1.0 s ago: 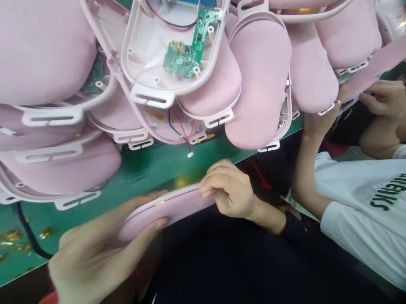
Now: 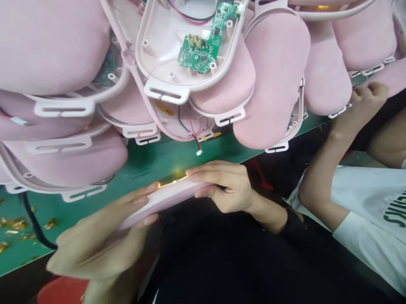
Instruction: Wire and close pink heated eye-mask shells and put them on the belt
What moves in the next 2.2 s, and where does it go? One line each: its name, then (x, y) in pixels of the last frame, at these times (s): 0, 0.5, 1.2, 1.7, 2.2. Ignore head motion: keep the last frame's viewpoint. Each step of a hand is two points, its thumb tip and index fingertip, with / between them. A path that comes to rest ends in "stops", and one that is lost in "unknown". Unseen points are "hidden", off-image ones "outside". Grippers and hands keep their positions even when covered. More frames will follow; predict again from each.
closed pink eye-mask shell: (168, 198) (173, 200) (181, 185) (191, 179) (184, 180)
right hand: (192, 195)/(184, 184) (210, 190)/(198, 189) (190, 189)/(190, 181) (206, 195)/(202, 175) (207, 192)/(204, 178)

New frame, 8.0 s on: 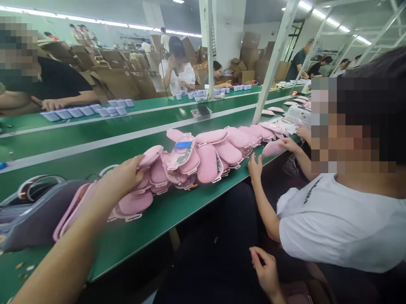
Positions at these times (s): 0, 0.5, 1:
pink shell base with battery and circuit board: hidden (179, 248) (175, 228)
pink padded shell cover: hidden (179, 236) (182, 201)

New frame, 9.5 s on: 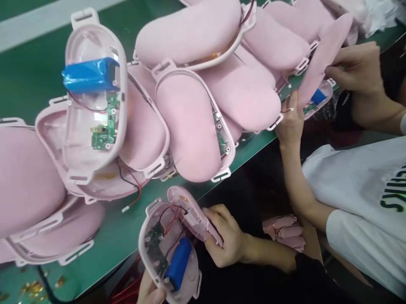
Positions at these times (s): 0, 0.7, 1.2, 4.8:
pink shell base with battery and circuit board: (168, 253) (174, 241) (181, 236) outside
pink padded shell cover: (193, 215) (194, 224) (199, 216) (176, 281)
left hand: (156, 283)/(167, 250) (180, 269)/(188, 244) (195, 266)/(186, 247) (181, 252)/(197, 223)
right hand: (207, 235)/(203, 207) (205, 246)/(203, 223) (193, 250)/(185, 219) (210, 243)/(195, 249)

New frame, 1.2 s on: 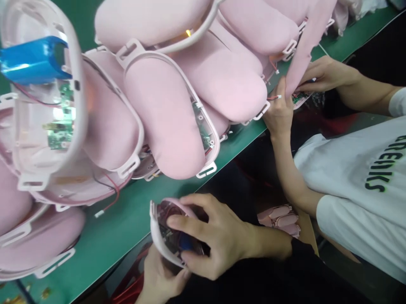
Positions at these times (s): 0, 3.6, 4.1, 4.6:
pink shell base with battery and circuit board: (170, 236) outside (157, 234) (166, 234)
pink padded shell cover: (187, 215) (165, 289) (159, 217) (166, 215)
left hand: (188, 266)/(179, 247) (169, 253)/(189, 222) (146, 228)/(145, 220) (144, 235)/(148, 229)
right hand: (182, 251)/(169, 219) (201, 241)/(185, 249) (174, 225)/(176, 212) (168, 234)/(164, 218)

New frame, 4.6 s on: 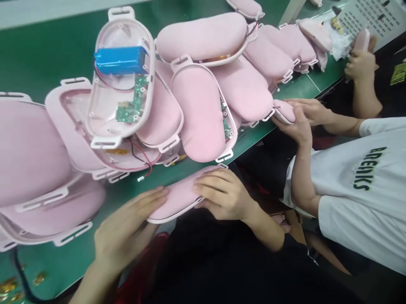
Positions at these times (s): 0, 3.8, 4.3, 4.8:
pink padded shell cover: (183, 194) (38, 23) stops
pink shell base with battery and circuit board: (121, 78) hidden (184, 185) (183, 194)
pink shell cover with loose wires: (108, 152) (108, 152) (77, 216) (46, 279)
left hand: (162, 211)/(170, 202) (148, 227)/(165, 219) unknown

